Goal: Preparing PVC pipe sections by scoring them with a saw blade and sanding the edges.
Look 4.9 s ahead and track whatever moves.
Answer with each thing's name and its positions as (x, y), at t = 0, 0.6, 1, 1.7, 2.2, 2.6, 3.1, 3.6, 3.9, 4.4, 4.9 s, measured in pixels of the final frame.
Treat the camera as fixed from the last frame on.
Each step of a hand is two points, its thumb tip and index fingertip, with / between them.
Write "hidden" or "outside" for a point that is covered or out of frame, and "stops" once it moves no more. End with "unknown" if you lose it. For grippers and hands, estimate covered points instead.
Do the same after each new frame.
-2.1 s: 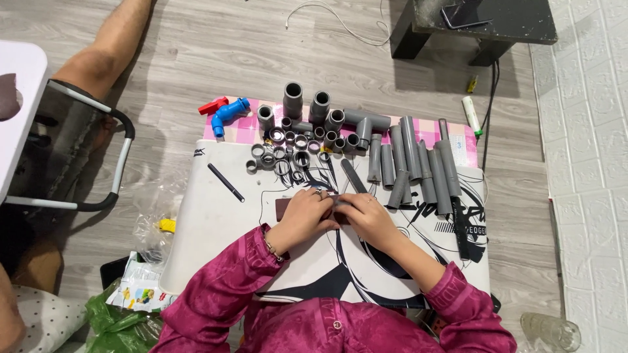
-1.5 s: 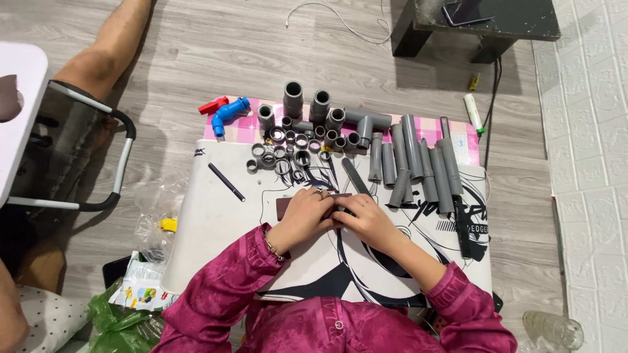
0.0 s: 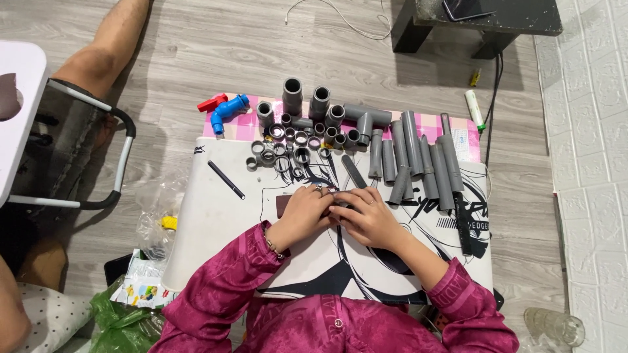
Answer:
short grey PVC pipe piece: (339, 203) (344, 198) (344, 200) (324, 183) (316, 162) stops
white printed snack bag: (143, 282) (143, 282) (143, 282) (143, 282) (143, 282) (143, 282) (143, 282) (142, 278) (144, 265) (148, 242) (153, 231)
left hand: (333, 221)/(326, 209) (175, 149)/(120, 153) (250, 154)/(238, 143) (304, 169)/(304, 156) (454, 137)/(473, 99) (435, 137)/(453, 122) (68, 229)/(50, 216) (148, 301)/(140, 302) (150, 281)/(139, 281) (154, 250)/(126, 264) (145, 263)/(135, 259)
right hand: (341, 218)/(329, 207) (354, 196)/(343, 199) (357, 192)/(351, 189) (387, 186)/(385, 189) (470, 100)/(413, 89) (423, 140)/(430, 110) (446, 177)/(455, 166) (453, 175)/(464, 171) (457, 172)/(460, 172) (455, 163)/(453, 164) (473, 168)/(470, 171)

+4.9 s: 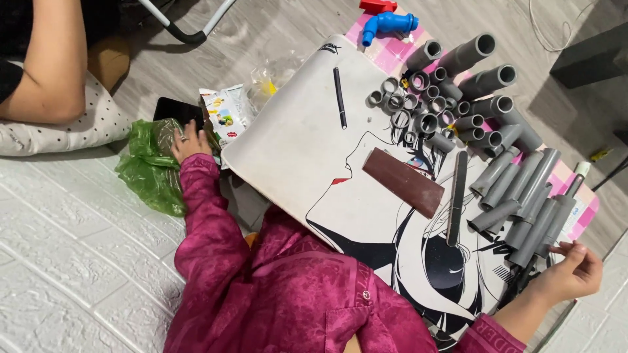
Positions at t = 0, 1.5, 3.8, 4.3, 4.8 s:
black smartphone: (179, 114) (189, 81) (451, 170) stops
white printed snack bag: (225, 116) (225, 116) hidden hidden (507, 223)
left hand: (199, 132)/(189, 123) (212, 132)/(197, 112) unknown
right hand: (585, 247)/(578, 248) (587, 250)/(581, 248) (603, 249)/(594, 247) (603, 250)/(593, 248) (597, 250)/(597, 249)

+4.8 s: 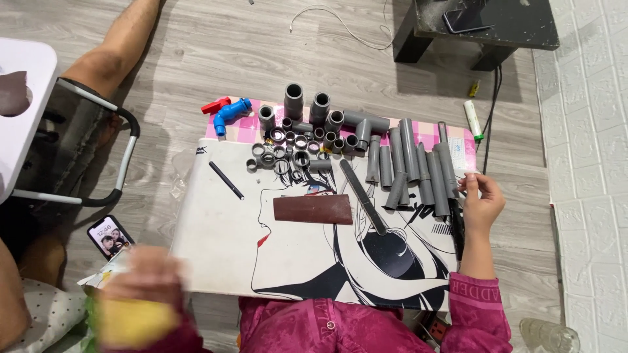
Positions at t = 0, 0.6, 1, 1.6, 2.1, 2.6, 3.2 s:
left hand: (124, 291)/(135, 286) outside outside outside outside outside/(401, 345) (280, 347)/(287, 328)

